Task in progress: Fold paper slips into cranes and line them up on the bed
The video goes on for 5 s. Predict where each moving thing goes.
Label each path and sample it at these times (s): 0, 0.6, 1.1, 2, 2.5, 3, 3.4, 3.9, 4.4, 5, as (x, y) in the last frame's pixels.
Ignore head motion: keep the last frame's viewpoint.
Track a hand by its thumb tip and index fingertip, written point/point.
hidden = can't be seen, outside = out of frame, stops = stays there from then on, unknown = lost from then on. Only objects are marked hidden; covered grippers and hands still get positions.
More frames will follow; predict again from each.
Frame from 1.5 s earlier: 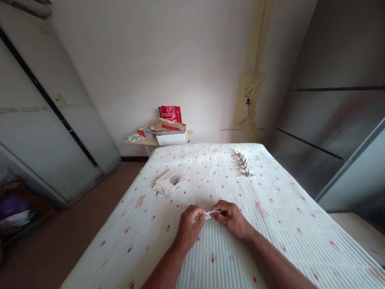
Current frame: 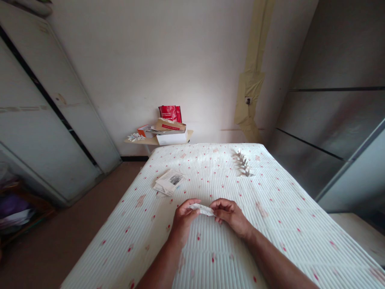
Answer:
white paper slip being folded into a crane: (203, 210) (205, 219) (205, 223) (203, 221) (203, 220) stops
left hand: (199, 210)/(199, 202) (200, 213)/(200, 200) (202, 211)/(201, 201) (196, 219)/(201, 214) (198, 223)/(202, 226) (197, 220)/(200, 224) (196, 218)/(198, 223) (197, 218)/(198, 223) (197, 231)/(205, 222) (198, 230)/(204, 224)
right hand: (214, 212)/(212, 211) (213, 220)/(204, 216) (210, 221)/(203, 222) (208, 221)/(205, 224) (206, 219)/(205, 223) (207, 216)/(211, 220) (206, 215)/(206, 218) (206, 215)/(206, 215) (205, 217)/(206, 214) (200, 212)/(206, 207)

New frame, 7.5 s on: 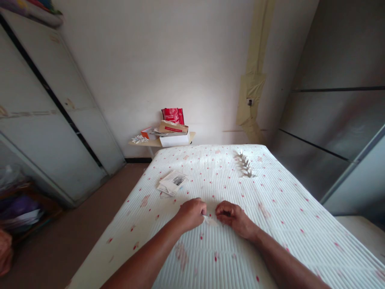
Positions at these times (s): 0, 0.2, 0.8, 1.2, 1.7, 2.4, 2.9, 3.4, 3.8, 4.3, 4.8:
white paper slip being folded into a crane: (207, 218) (209, 207) (210, 214) (208, 217) (209, 216) (208, 214) stops
left hand: (198, 216)/(204, 217) (202, 210)/(202, 209) (203, 210)/(206, 217) (203, 222)/(204, 229) (203, 221)/(206, 227) (203, 217)/(205, 220) (202, 217)/(204, 219) (207, 230)/(213, 225) stops
right hand: (220, 218)/(219, 219) (222, 219)/(215, 207) (212, 213)/(212, 218) (209, 223)/(210, 226) (211, 218)/(215, 227) (213, 214)/(213, 218) (214, 214)/(216, 214) (213, 213)/(215, 212) (212, 204)/(215, 206) (208, 213)/(211, 209) (210, 203)/(213, 204)

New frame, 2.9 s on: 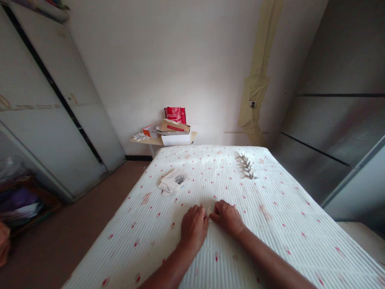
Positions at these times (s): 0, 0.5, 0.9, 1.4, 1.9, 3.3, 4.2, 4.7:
left hand: (203, 217)/(204, 218) (207, 230)/(213, 225) (208, 232)/(213, 224) (207, 232)/(212, 224) (208, 233)/(213, 225) (200, 232)/(210, 225) (201, 224)/(206, 221) (210, 223)/(210, 214)
right hand: (214, 214)/(216, 215) (214, 213)/(215, 213) (213, 204)/(215, 206) (209, 213)/(212, 209) (211, 203)/(214, 204) (220, 216)/(214, 211) (218, 224)/(215, 220) (229, 216)/(223, 214)

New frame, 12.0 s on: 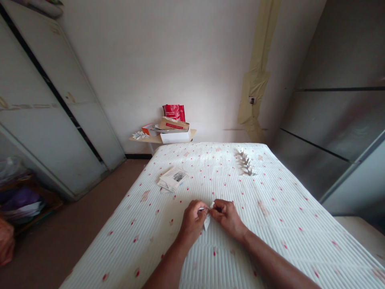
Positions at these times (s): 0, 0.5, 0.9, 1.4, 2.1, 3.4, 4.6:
left hand: (205, 209)/(207, 211) (207, 210)/(209, 207) (208, 209)/(207, 213) (206, 210)/(207, 211) (210, 217)/(212, 215) (203, 230)/(209, 228) (198, 230)/(205, 226)
right hand: (212, 211)/(217, 216) (214, 210)/(217, 217) (212, 212)/(216, 217) (219, 207)/(217, 209) (215, 217)/(216, 222) (217, 232)/(214, 228) (224, 217)/(217, 220)

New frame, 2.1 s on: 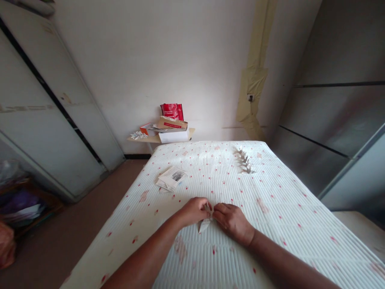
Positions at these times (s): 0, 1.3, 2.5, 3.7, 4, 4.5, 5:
left hand: (209, 216)/(211, 213) (203, 228)/(209, 226) (197, 229)/(204, 225) (205, 227)/(209, 231) (202, 225)/(209, 226) (202, 220)/(207, 214) (200, 218)/(206, 220)
right hand: (215, 216)/(216, 220) (216, 231)/(213, 227) (223, 216)/(216, 218) (214, 221)/(215, 226) stops

